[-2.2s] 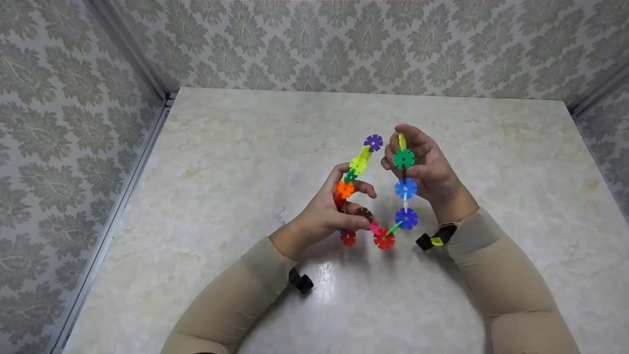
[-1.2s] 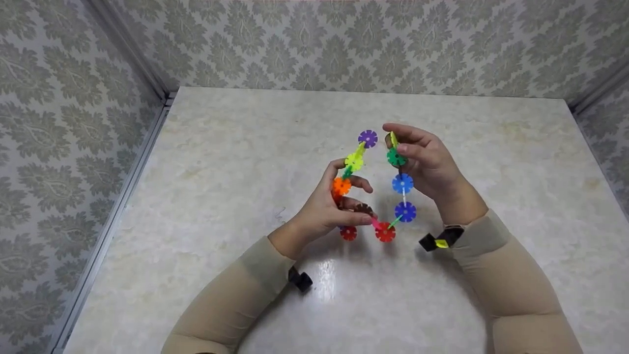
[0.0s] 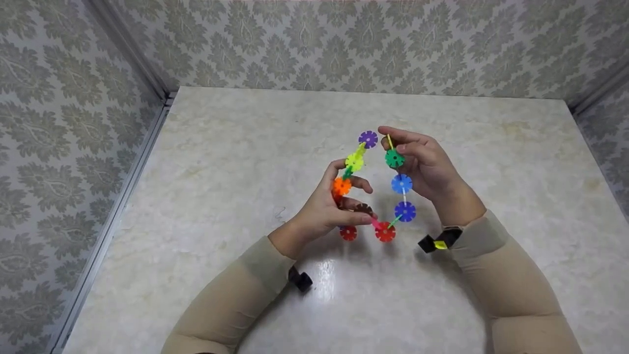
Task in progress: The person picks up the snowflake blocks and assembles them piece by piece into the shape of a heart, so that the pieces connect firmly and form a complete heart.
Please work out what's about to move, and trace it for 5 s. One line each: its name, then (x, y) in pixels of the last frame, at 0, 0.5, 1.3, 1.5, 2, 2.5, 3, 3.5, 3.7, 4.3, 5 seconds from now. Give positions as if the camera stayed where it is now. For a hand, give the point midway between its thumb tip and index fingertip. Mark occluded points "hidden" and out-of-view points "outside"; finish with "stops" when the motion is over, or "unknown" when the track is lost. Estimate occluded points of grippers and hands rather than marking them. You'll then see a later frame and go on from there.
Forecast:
right hand: (381, 137) (384, 132) (381, 131) (380, 132) (379, 135) (384, 137) (383, 144) (378, 136) (376, 139) (377, 145) (380, 152)

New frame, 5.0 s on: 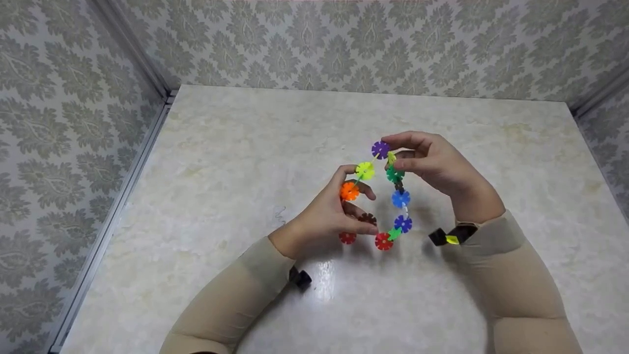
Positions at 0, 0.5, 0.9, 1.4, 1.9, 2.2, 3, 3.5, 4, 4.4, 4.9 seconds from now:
multicolored snowflake block heart: (377, 200) (377, 202) (375, 205) (367, 208) (366, 214) (365, 214) (364, 210) stops
left hand: (366, 197) (366, 193) (362, 186) (358, 190) (358, 194) (356, 192) stops
right hand: (382, 153) (384, 156) (385, 160) (378, 166) (381, 174) (379, 176) (377, 173) (378, 171) (379, 169) stops

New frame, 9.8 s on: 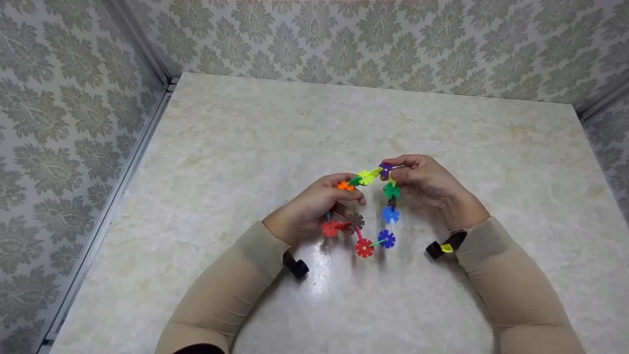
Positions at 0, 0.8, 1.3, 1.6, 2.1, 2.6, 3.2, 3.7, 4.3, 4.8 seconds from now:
left hand: (359, 187) (359, 187) (358, 188) (357, 188) (355, 185) (355, 181) (355, 180) (352, 177) stops

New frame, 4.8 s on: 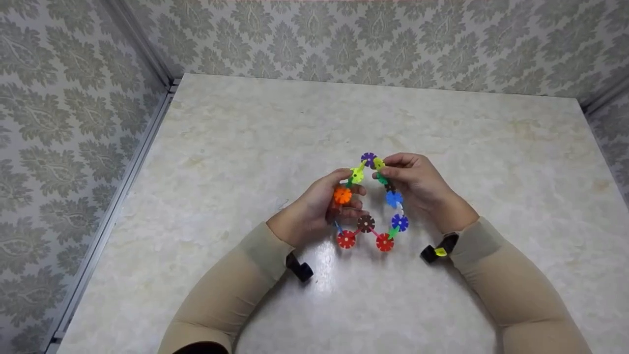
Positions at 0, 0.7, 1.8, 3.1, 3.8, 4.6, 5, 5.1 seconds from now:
multicolored snowflake block heart: (370, 204) (362, 215) (359, 218) stops
right hand: (375, 165) (363, 175) (361, 178) (361, 185) stops

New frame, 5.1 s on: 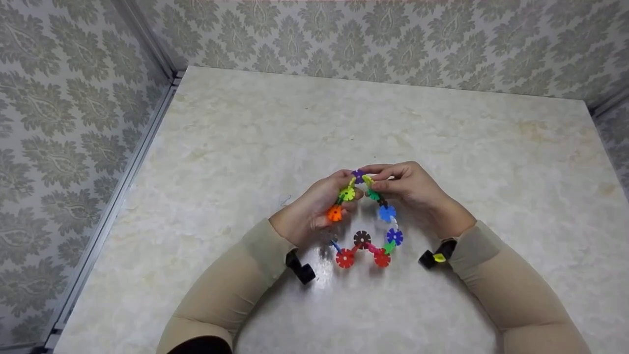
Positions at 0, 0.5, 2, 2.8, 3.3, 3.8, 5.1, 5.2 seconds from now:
multicolored snowflake block heart: (362, 219) (364, 216) (357, 192) (360, 194) (365, 195) (370, 195) stops
left hand: (350, 176) (350, 172) (325, 155) (327, 156) stops
right hand: (363, 183) (363, 174) (378, 187) (379, 186) (383, 183) (387, 177) stops

